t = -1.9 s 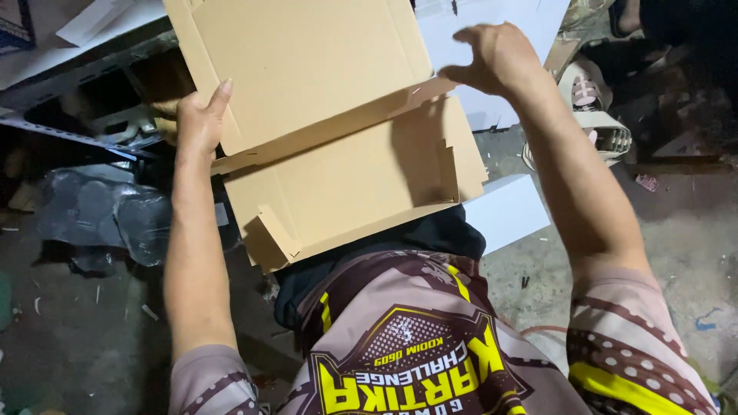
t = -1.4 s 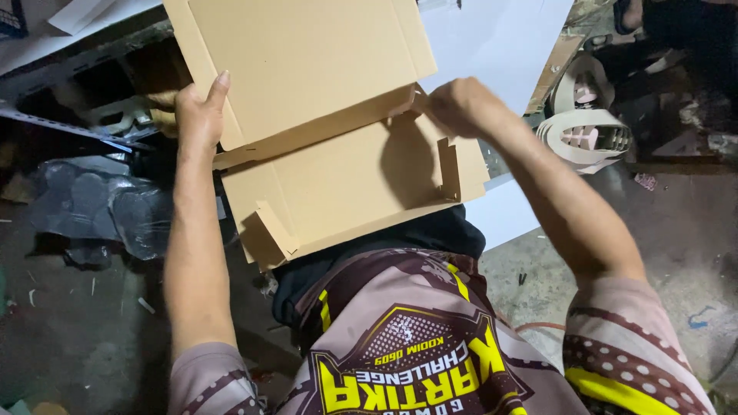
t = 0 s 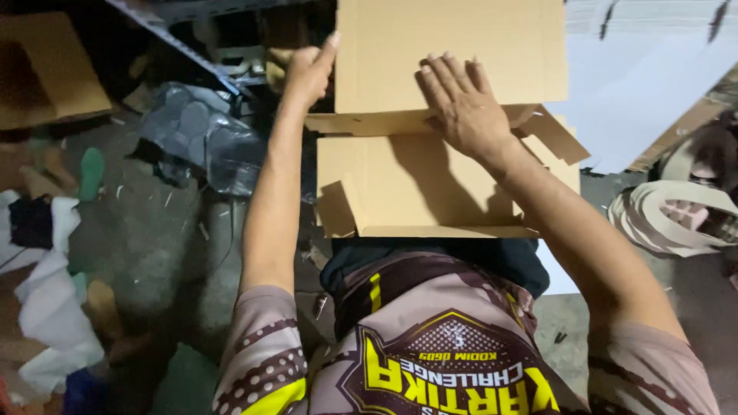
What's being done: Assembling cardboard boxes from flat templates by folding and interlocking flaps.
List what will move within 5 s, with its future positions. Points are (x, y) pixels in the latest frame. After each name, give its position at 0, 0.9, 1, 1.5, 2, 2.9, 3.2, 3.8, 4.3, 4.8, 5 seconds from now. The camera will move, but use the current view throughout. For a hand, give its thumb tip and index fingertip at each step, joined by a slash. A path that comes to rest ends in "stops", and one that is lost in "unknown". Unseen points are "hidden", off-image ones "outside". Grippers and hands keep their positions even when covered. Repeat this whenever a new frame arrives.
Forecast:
brown and white cardboard box: (436, 121) (450, 122) (451, 122) (452, 120) (450, 120) (448, 123) (450, 124) (450, 124) (454, 124) (456, 118) (459, 116)
left hand: (334, 36)/(330, 64) (360, 135)/(346, 149) (356, 138)/(346, 149) (357, 127)/(347, 146) (358, 117)/(365, 144) (320, 107)/(361, 134) (336, 118)/(363, 157) (362, 133)/(370, 134) (406, 116)/(403, 77) (415, 129)/(410, 74) (420, 130)/(415, 73)
right hand: (422, 120)/(422, 68) (429, 115)/(429, 71) (428, 116)/(429, 71) (430, 116)/(431, 71) (425, 127)/(432, 74) (445, 110)/(434, 79) (446, 109)/(436, 79) (448, 110)/(433, 79) (430, 113)/(437, 76) (564, 109)/(589, 91) (583, 141)/(585, 149)

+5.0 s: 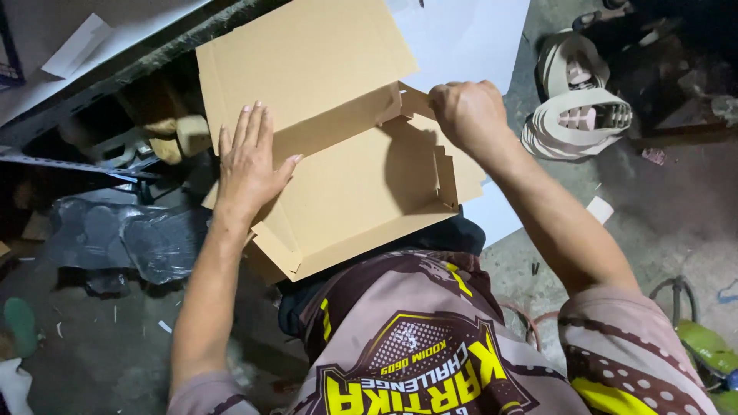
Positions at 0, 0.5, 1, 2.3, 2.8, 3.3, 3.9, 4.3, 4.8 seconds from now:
brown and white cardboard box: (329, 129) (326, 135) (324, 134) (308, 151) (308, 131) (313, 127) (314, 123) (329, 130) (305, 138)
left hand: (298, 156)/(268, 109) (418, 94)/(421, 104) (406, 97)/(421, 106) (390, 109)/(401, 117) (392, 119)/(423, 117) (400, 139)/(437, 120) (411, 141)/(439, 121) (263, 235)/(264, 226) (295, 263)/(300, 250)
right hand: (445, 106)/(450, 112) (446, 105)/(457, 124) (435, 185)/(457, 183) (444, 162)/(455, 175) (429, 152)/(445, 172) (424, 159)/(433, 165) (424, 155)/(430, 150) (425, 144)/(445, 162) (332, 196)/(335, 180)

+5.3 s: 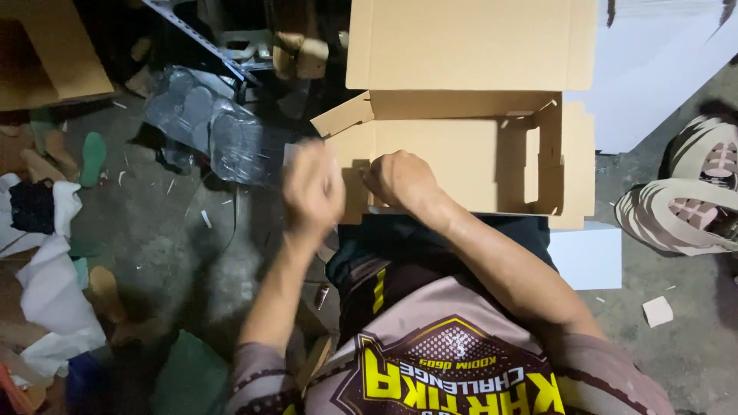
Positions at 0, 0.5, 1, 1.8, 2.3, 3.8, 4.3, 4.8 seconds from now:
left hand: (334, 163)/(338, 152) (359, 119)/(349, 134) (370, 130)/(353, 143) (377, 123)/(364, 139) (377, 130)/(362, 138) (374, 150)/(361, 165) (376, 150)/(366, 172) (374, 151)/(365, 146)
right hand: (370, 177)/(380, 181) (370, 178)/(380, 182) (363, 173)/(376, 188) (366, 180)/(377, 185) (373, 185)/(385, 193) (587, 158)/(576, 171) (558, 165)/(558, 169) (584, 162)/(579, 155)

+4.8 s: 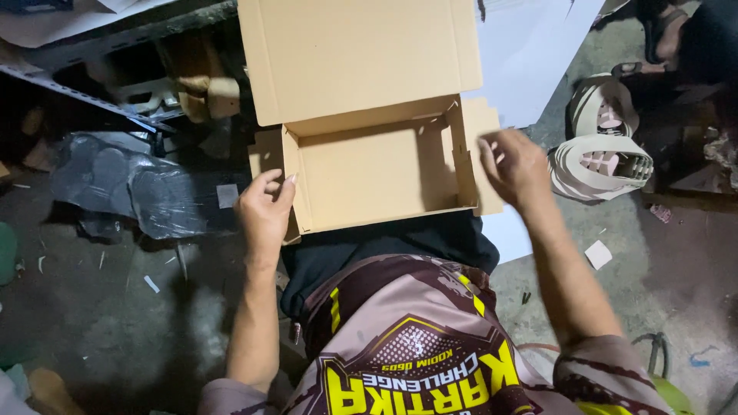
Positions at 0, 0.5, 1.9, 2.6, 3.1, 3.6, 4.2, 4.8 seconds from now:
brown and white cardboard box: (371, 120) (371, 113) (411, 147) (381, 146) (389, 133) (388, 121) (395, 118) (393, 118)
left hand: (291, 179)/(281, 175) (272, 152)/(276, 155) (351, 87)/(342, 95) (351, 138)/(363, 115) (363, 124)/(369, 123) (356, 127)/(359, 134) (368, 132)/(371, 130) (370, 130)/(373, 130)
right hand: (481, 145)/(475, 140) (467, 167)/(453, 161) (384, 218)/(365, 204) (362, 131)/(355, 116) (433, 206)/(432, 193) (416, 138)/(443, 123) (425, 147)/(455, 117) (424, 164)/(425, 141)

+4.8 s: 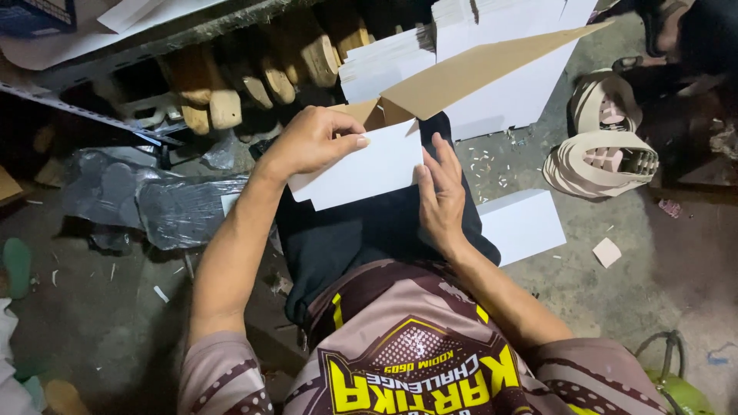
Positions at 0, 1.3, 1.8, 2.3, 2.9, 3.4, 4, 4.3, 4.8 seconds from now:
brown and white cardboard box: (386, 127) (360, 136) (363, 136) (359, 137) (374, 132) stops
left hand: (363, 139)/(367, 139) (340, 220)/(290, 188) (340, 205)/(298, 178) (321, 205)/(289, 180) (316, 212)/(285, 196) (316, 223)/(306, 212) (308, 213)/(309, 207) (304, 207)/(307, 205) (303, 191)/(286, 170)
right hand: (419, 171)/(419, 148) (384, 136)/(382, 127) (387, 137)/(383, 132) (386, 139)/(374, 119) (437, 180)/(444, 161) (432, 195)/(430, 177) (432, 187)/(424, 179) (431, 180)/(424, 175) (422, 167)/(423, 163)

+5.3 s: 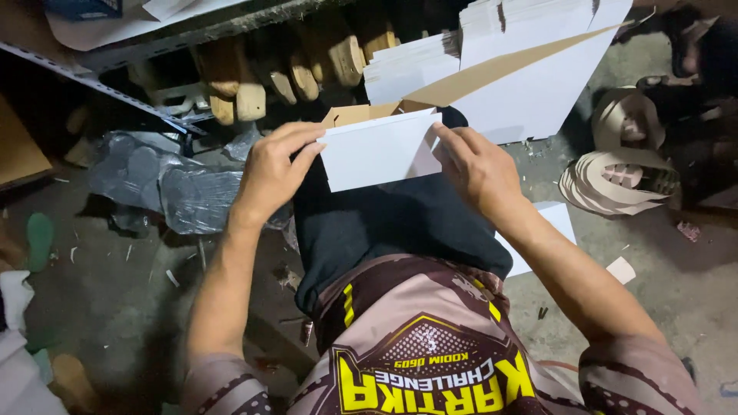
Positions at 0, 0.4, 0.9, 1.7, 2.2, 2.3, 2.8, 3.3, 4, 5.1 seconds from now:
brown and white cardboard box: (398, 129) (398, 128) (396, 126) (398, 127) (401, 134) (400, 134) (400, 135) (398, 130) (401, 128) (420, 128)
left hand: (323, 144)/(328, 125) (321, 141)/(322, 114) (325, 147)/(319, 142) (326, 157)/(326, 134) (332, 176)/(337, 156) (330, 176)/(337, 159) (335, 171)/(328, 160) (332, 158)/(334, 138) (334, 177)/(329, 156) (331, 84)/(324, 90)
right hand: (443, 150)/(440, 130) (446, 143)/(450, 113) (446, 130)/(441, 117) (440, 135)/(432, 126) (429, 144)/(424, 124) (430, 145)/(423, 130) (435, 146)/(427, 138) (425, 144)/(410, 111) (431, 160)/(436, 139) (346, 196)/(361, 191)

